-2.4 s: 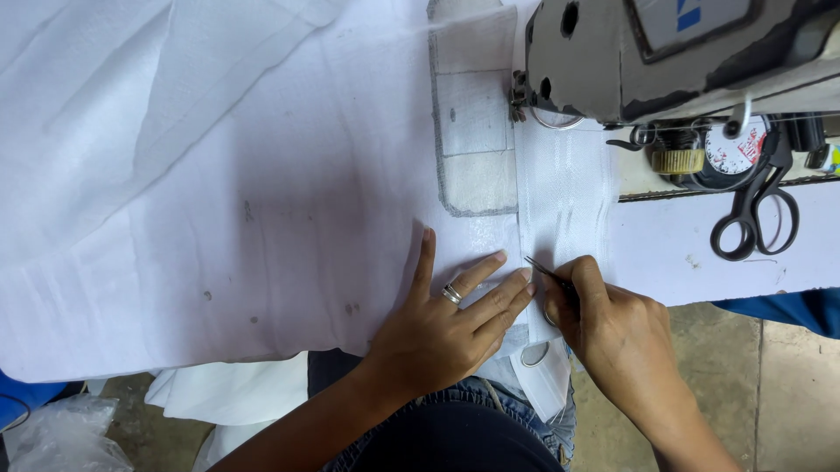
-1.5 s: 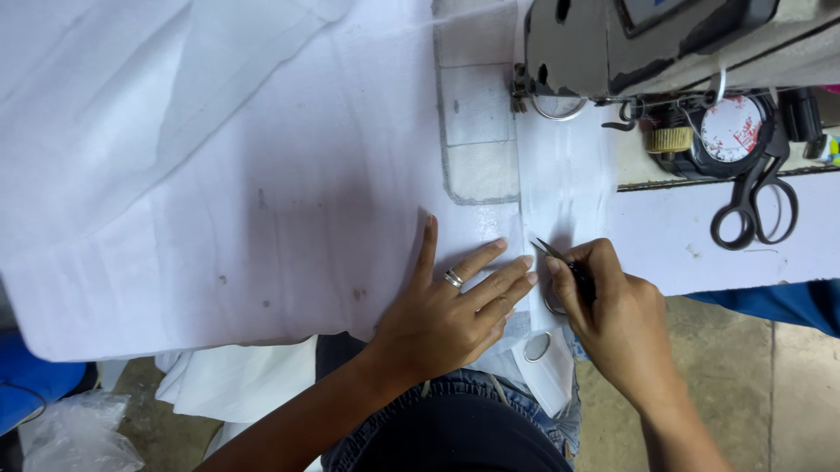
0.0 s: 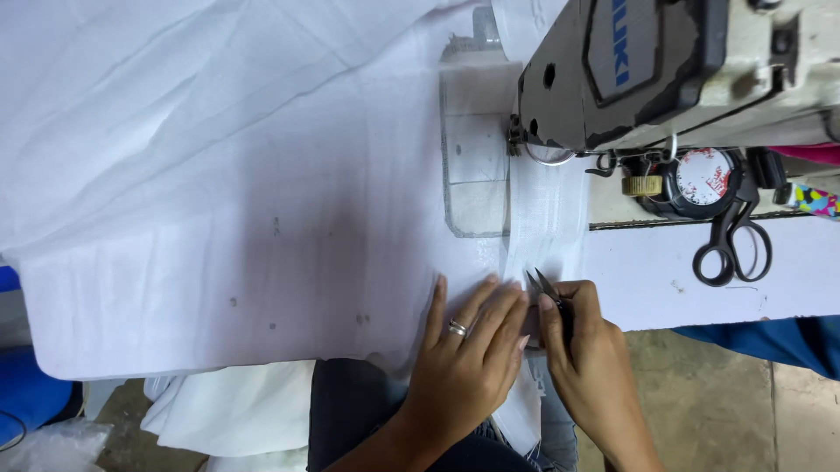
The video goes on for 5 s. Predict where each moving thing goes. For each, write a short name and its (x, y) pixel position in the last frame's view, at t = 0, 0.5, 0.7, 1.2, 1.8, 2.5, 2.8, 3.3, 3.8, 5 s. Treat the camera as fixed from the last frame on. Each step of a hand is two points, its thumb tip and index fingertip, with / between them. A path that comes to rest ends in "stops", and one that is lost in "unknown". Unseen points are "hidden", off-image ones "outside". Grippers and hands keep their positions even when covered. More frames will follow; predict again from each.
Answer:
small black and blue thread snips: (554, 299) (544, 300) (542, 298) (540, 295) (552, 289) (540, 262) (551, 263) (565, 260) (558, 277) (560, 325)
left hand: (525, 332)/(527, 300) (513, 327)/(518, 301) (514, 324)/(517, 302) (514, 320)/(516, 305) (510, 320)/(522, 296) (510, 323)/(516, 301) (511, 323)/(517, 299) (509, 322)/(516, 300) (509, 323)/(515, 305) (517, 331)/(507, 316)
right hand: (546, 307)/(554, 301) (531, 296)/(541, 294) (530, 294)/(540, 293) (527, 290)/(533, 286) (526, 288)/(540, 275) (523, 255)/(529, 252) (521, 259)/(533, 252) (556, 259)/(560, 241) (527, 274)/(530, 259) (552, 336)/(569, 326)

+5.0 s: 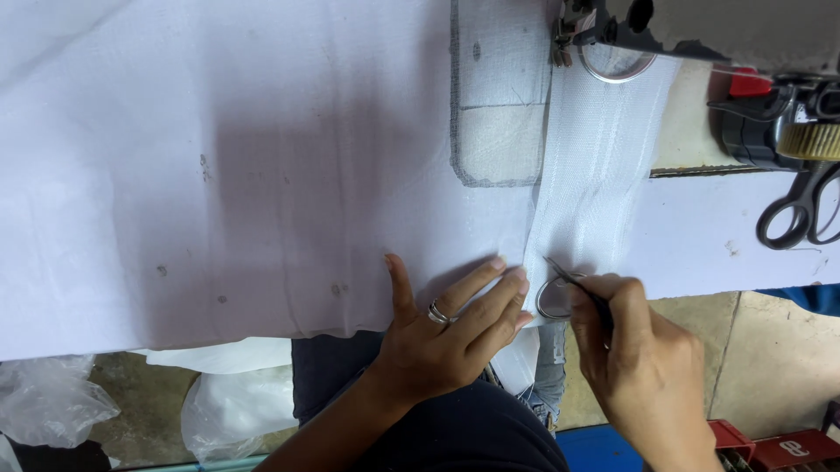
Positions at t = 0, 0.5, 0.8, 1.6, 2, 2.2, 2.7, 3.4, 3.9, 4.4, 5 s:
small black and blue thread snips: (587, 291) (567, 299) (562, 294) (566, 298) (571, 295) (569, 300) (573, 290) (568, 289) (580, 282) (573, 284) (569, 272)
left hand: (537, 301)/(528, 285) (533, 305)/(519, 302) (533, 305)/(521, 297) (532, 303)/(518, 306) (537, 305)/(526, 301) (535, 304)/(525, 299) (533, 299)/(517, 309) (533, 296)/(513, 318) stops
right hand: (576, 304)/(597, 294) (560, 303)/(573, 293) (555, 295)/(568, 287) (555, 301)/(570, 291) (558, 300)/(572, 290) (556, 301)/(569, 291) (558, 294)/(572, 290) (555, 291)/(571, 284) (564, 284)/(583, 284) (560, 289)/(580, 283) (554, 275)/(578, 277)

